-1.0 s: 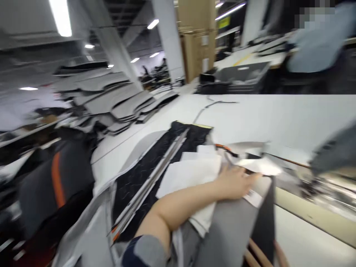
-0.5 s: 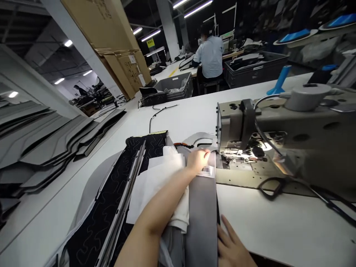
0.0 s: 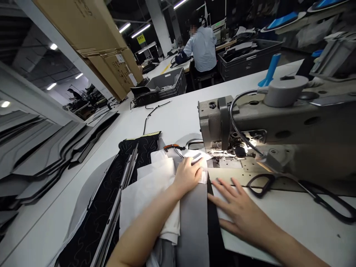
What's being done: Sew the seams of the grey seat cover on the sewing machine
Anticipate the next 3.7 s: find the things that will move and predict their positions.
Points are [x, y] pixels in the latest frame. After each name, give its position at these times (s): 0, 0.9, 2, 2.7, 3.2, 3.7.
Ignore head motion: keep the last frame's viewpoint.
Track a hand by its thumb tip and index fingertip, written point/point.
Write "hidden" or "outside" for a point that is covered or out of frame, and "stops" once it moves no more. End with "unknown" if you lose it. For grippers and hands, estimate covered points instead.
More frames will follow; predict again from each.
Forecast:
grey and black seat cover: [153, 208] [152, 207] [159, 212] [160, 213] stops
left hand: [200, 169]/[204, 159] [200, 166]/[206, 161] [215, 169]/[220, 166] [214, 166]/[219, 166] [226, 218]/[219, 181] [220, 196]/[217, 168]
right hand: [218, 216]/[206, 197] [214, 246]/[210, 248] [221, 245]/[207, 234] [218, 242]/[209, 234] [214, 263]/[199, 251] [214, 255]/[199, 249]

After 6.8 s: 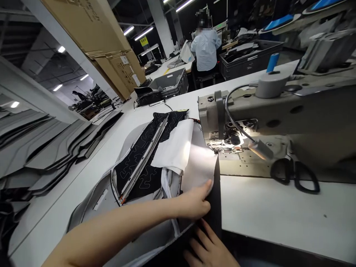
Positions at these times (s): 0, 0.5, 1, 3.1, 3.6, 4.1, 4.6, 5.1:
grey and black seat cover: [156, 189] [162, 188] [164, 181] [166, 175] [165, 169] stops
left hand: [207, 209]/[210, 179] [216, 202]/[215, 177] unknown
right hand: [186, 254]/[184, 250] [191, 255]/[188, 253] [191, 238]/[193, 238] unknown

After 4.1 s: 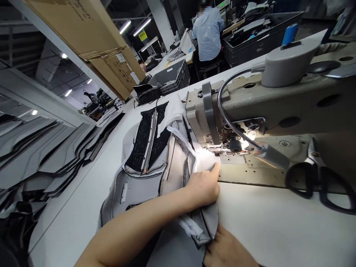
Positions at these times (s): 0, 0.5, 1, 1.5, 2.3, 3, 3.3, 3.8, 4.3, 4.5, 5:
grey and black seat cover: [160, 178] [159, 176] [159, 179] [159, 176] [170, 169] stops
left hand: [215, 186]/[217, 163] [183, 192]/[197, 173] [187, 193]/[204, 177] [203, 196]/[213, 172] [207, 177]/[218, 162] [212, 169]/[217, 162] [193, 205]/[206, 176] [207, 184]/[217, 163] [213, 172]/[217, 157] [214, 169]/[220, 159] [212, 173]/[215, 158]
right hand: [193, 247]/[194, 249] [193, 246]/[186, 242] [202, 252]/[190, 241] [227, 250]/[209, 239] [233, 195]/[212, 192] [225, 195]/[205, 180] [227, 226]/[202, 205] [205, 227]/[195, 217] [208, 200]/[202, 199] [211, 219]/[197, 209] [212, 237]/[194, 223]

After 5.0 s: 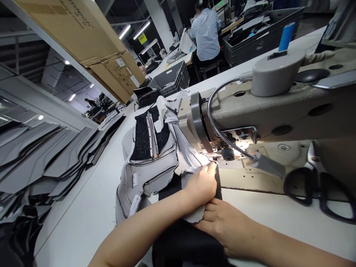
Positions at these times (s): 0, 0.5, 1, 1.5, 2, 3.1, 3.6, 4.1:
left hand: [211, 178]/[213, 163] [212, 175]/[218, 167] [214, 175]/[219, 179] [214, 179]/[216, 165] [214, 182]/[215, 167] [212, 181]/[211, 163] [212, 189]/[213, 169] [213, 200]/[213, 166]
right hand: [210, 246]/[192, 230] [201, 234]/[198, 232] [202, 216]/[192, 204] [225, 184]/[220, 187] [226, 170]/[217, 163] [228, 172]/[217, 163] [223, 224]/[214, 218] [224, 242]/[208, 222]

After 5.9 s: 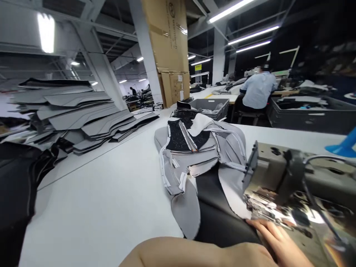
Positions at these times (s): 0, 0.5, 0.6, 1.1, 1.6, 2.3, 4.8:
grey and black seat cover: [203, 171] [202, 175] [202, 176] [201, 180] [208, 179] [211, 177] [172, 206]

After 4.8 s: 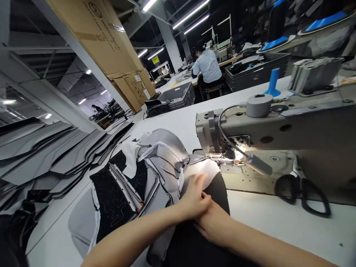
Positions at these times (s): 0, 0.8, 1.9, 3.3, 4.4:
grey and black seat cover: [156, 197] [160, 184] [162, 181] [157, 187] [146, 182]
left hand: [205, 199]/[209, 179] [203, 169]/[213, 167] [210, 178]/[222, 174] [201, 211]/[204, 206] [195, 208]/[201, 204]

